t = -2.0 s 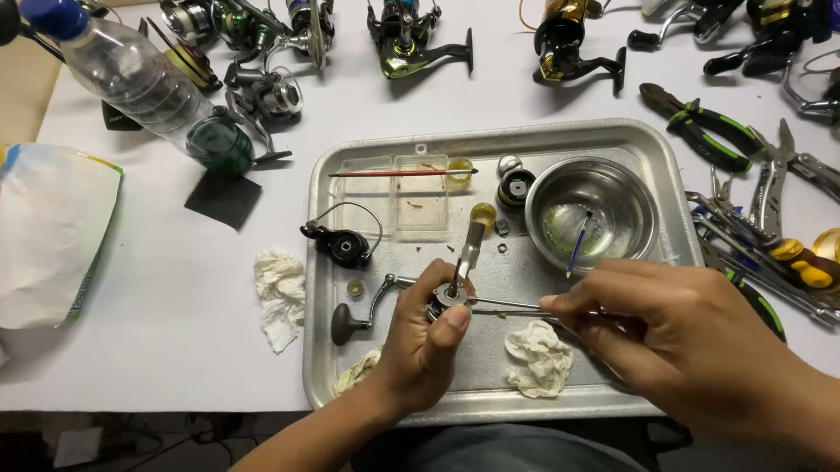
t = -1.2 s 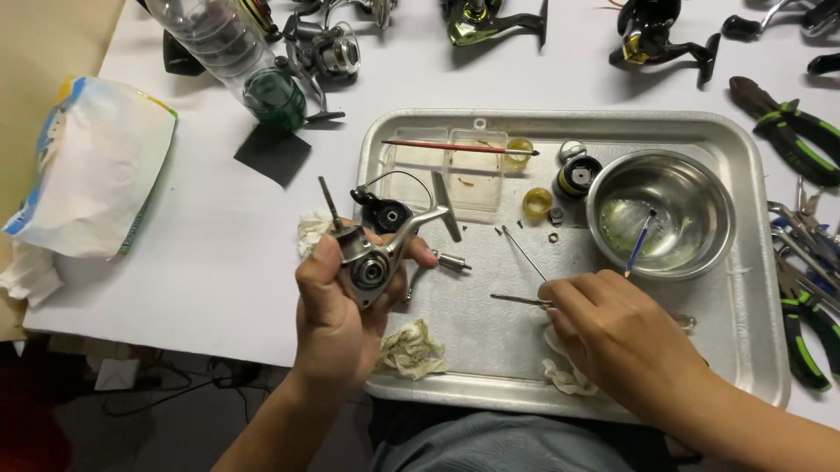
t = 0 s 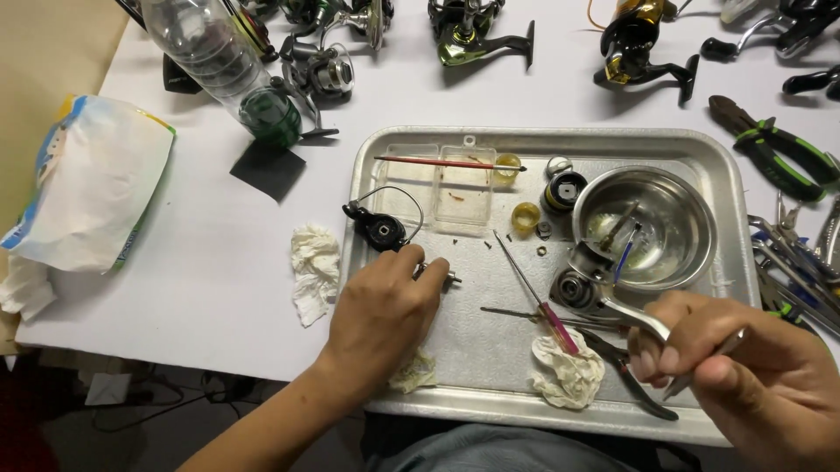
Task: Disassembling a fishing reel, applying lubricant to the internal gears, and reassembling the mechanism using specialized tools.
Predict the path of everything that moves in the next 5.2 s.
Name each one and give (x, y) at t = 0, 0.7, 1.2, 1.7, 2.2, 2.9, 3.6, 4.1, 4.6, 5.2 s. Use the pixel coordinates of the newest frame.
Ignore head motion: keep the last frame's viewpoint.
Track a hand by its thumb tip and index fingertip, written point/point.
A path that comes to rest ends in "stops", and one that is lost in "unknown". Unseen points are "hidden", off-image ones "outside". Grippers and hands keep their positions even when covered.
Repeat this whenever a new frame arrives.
silver fishing reel body: (580, 286) (570, 331) (516, 341) (484, 343) (490, 343) (492, 326) (493, 330) (492, 333) (492, 324) (489, 338)
reel crank handle with dark knob: (440, 275) (440, 276) (402, 294) (433, 311) (467, 342) (515, 371) (510, 371) (525, 372) (490, 356) (405, 319)
left hand: (419, 275)/(423, 284) (399, 277)/(429, 258) (406, 306)/(403, 275) (436, 326)/(433, 298) (465, 355)/(466, 327) (513, 385)/(517, 362) (512, 379)/(504, 368) (517, 372)/(515, 374) (490, 365)/(495, 344) (402, 326)/(402, 314)
right hand: (711, 366)/(670, 372) (701, 379)/(660, 387) (614, 352)/(594, 355) (554, 356)/(543, 355) (546, 362)/(550, 334) (524, 390)/(526, 362) (519, 390)/(521, 360) (520, 396)/(521, 363) (524, 400)/(518, 351) (552, 363)/(585, 356)

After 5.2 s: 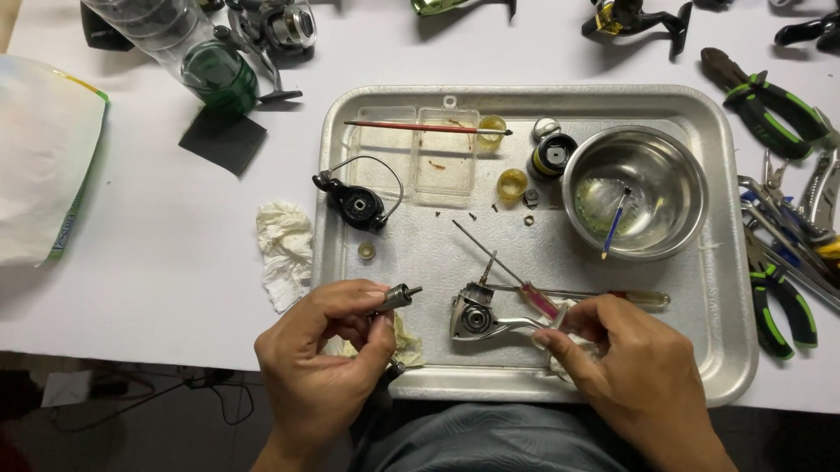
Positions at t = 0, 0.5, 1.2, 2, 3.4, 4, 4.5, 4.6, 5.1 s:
silver fishing reel body: (476, 316) (471, 317) (460, 319) (437, 323) (505, 312) (525, 298) (580, 271) (588, 266) (551, 292)
reel crank handle with dark knob: (387, 305) (390, 310) (407, 317) (385, 318) (468, 325) (459, 304) (493, 287) (497, 286) (473, 302)
left hand: (384, 312)/(383, 300) (388, 320)/(386, 303) (404, 326)/(407, 314) (388, 327)/(391, 317) (455, 336)/(459, 331) (475, 320)/(467, 267) (500, 339)/(494, 308) (492, 343)/(503, 313) (465, 320)/(473, 280)
right hand: (542, 338)/(575, 328) (539, 336)/(561, 283) (536, 288)/(547, 300) (497, 364)/(498, 326) (556, 429)/(567, 403) (529, 436)/(550, 417) (589, 421)/(613, 408) (593, 408)/(625, 401) outside/(580, 401)

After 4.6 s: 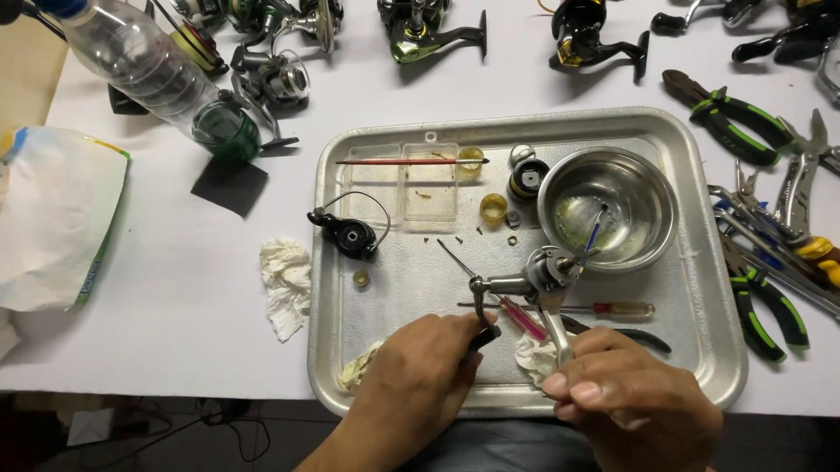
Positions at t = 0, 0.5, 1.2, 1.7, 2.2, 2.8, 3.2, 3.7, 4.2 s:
silver fishing reel body: (547, 277) (511, 302) (521, 315) (533, 294) (528, 302) (541, 292) (531, 309) (534, 283) (519, 296)
reel crank handle with dark knob: (479, 302) (444, 315) (455, 319) (457, 304) (454, 310) (461, 308) (457, 307) (481, 342) (473, 339)
left hand: (477, 356)/(485, 327) (437, 332)/(442, 295) (440, 307)/(442, 295) (433, 301)/(434, 288) (430, 308)/(432, 297) (435, 322)/(433, 315) (437, 288)/(433, 286) (489, 393)/(472, 389) (483, 370)/(473, 366)
right hand: (561, 409)/(586, 399) (606, 470)/(545, 401) (560, 417)/(565, 382) (570, 385)/(572, 353) (572, 397)/(571, 364) (596, 395)/(606, 365) (581, 405)/(581, 368) (586, 373)/(591, 342) (581, 367)/(577, 343)

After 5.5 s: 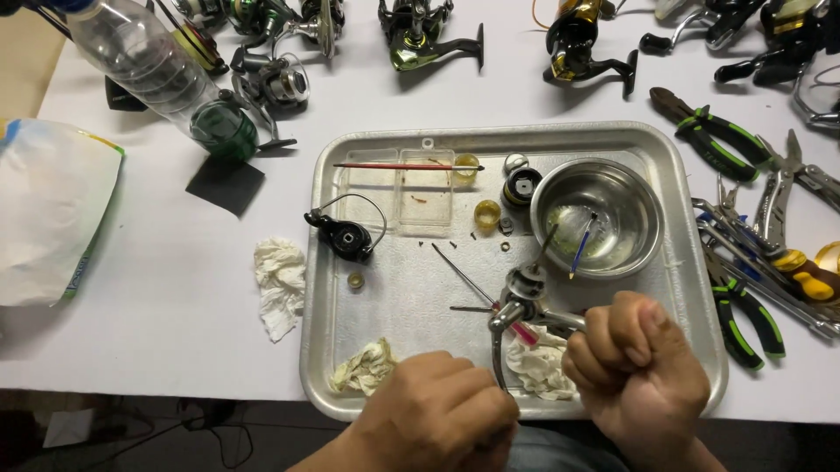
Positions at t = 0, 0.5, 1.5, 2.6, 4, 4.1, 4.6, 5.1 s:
silver fishing reel body: (525, 294) (530, 308) (523, 306) (494, 324) (472, 371) (474, 370) (487, 358) (479, 363)
reel crank handle with dark knob: (497, 353) (465, 335) (464, 354) (484, 378) (425, 379) stops
left hand: (509, 414)/(499, 417) (438, 329)/(430, 335) (456, 376)/(441, 377) (542, 435)/(544, 428) (412, 362)/(379, 357) (415, 364)/(379, 357) (416, 371)/(384, 366) (418, 371)/(392, 360)
right hand: (648, 308)/(640, 360) (663, 329)/(654, 382) (635, 361)/(621, 407) (610, 314)/(613, 369) (579, 316)/(600, 369) (579, 316)/(601, 368) (606, 314)/(622, 370) (596, 331)/(610, 382)

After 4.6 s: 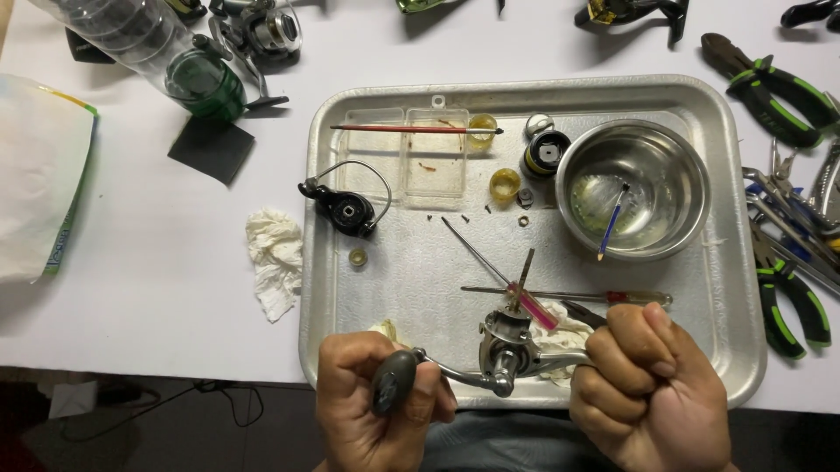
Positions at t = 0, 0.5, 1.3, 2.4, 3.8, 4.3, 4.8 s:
silver fishing reel body: (508, 349) (499, 355) (516, 328) (428, 310) (435, 309) (440, 311) (443, 311)
reel crank handle with dark knob: (449, 372) (448, 376) (448, 352) (347, 344) (356, 342) (361, 344) (363, 343)
thin red paintbrush: (416, 128) (416, 128) (416, 128) (408, 132) (579, 176) (547, 183) (552, 175)
left hand: (430, 369)/(393, 362) (432, 369)/(403, 356) (517, 406)/(483, 344) (440, 335)/(404, 323) (448, 337)/(415, 326) (451, 340)/(418, 328) (453, 338)/(422, 330)
right hand: (651, 305)/(667, 369) (638, 325)/(652, 382) (666, 314)/(668, 377) (429, 115)/(442, 119) (543, 188)/(552, 181) (527, 191)/(531, 183) (527, 183)/(531, 174)

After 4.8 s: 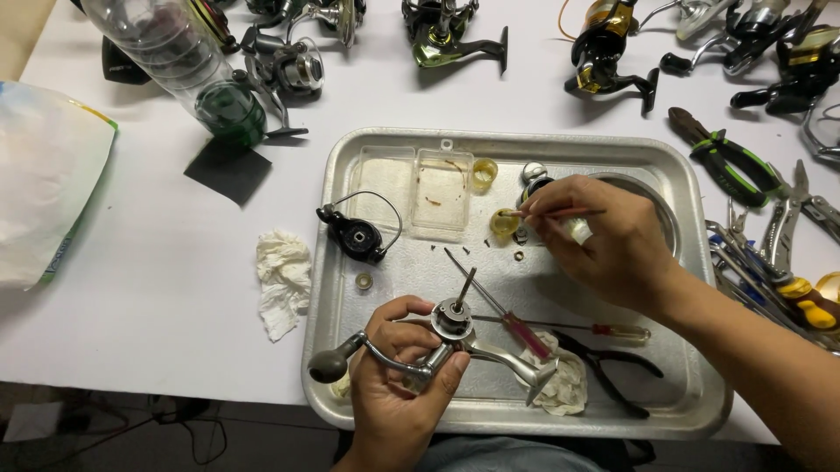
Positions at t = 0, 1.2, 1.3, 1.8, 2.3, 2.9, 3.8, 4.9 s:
silver fishing reel body: (454, 330) (467, 341) (472, 344) (490, 358) (487, 358) (487, 358) (485, 358) (470, 343)
reel crank handle with dark knob: (379, 358) (416, 343) (428, 343) (456, 367) (450, 378) (451, 378) (444, 378) (414, 334)
thin red paintbrush: (554, 214) (674, 165) (703, 230) (652, 374) (619, 390) (603, 397) (600, 399) (598, 135)
small yellow grease cup: (504, 224) (480, 219) stops
left hand: (462, 357)/(436, 347) (476, 363)/(453, 347) (482, 367)/(462, 350) (471, 387)/(483, 378) (493, 388)/(482, 378) (492, 387)/(483, 380) (492, 385)/(485, 378) (471, 355)/(455, 344)
right hand: (531, 220)/(535, 212) (629, 183)/(648, 172) (699, 229)/(725, 208) (656, 384)/(692, 379) (612, 396)/(645, 401) (610, 420)/(633, 423) (596, 420)/(624, 418) (592, 124)/(593, 134)

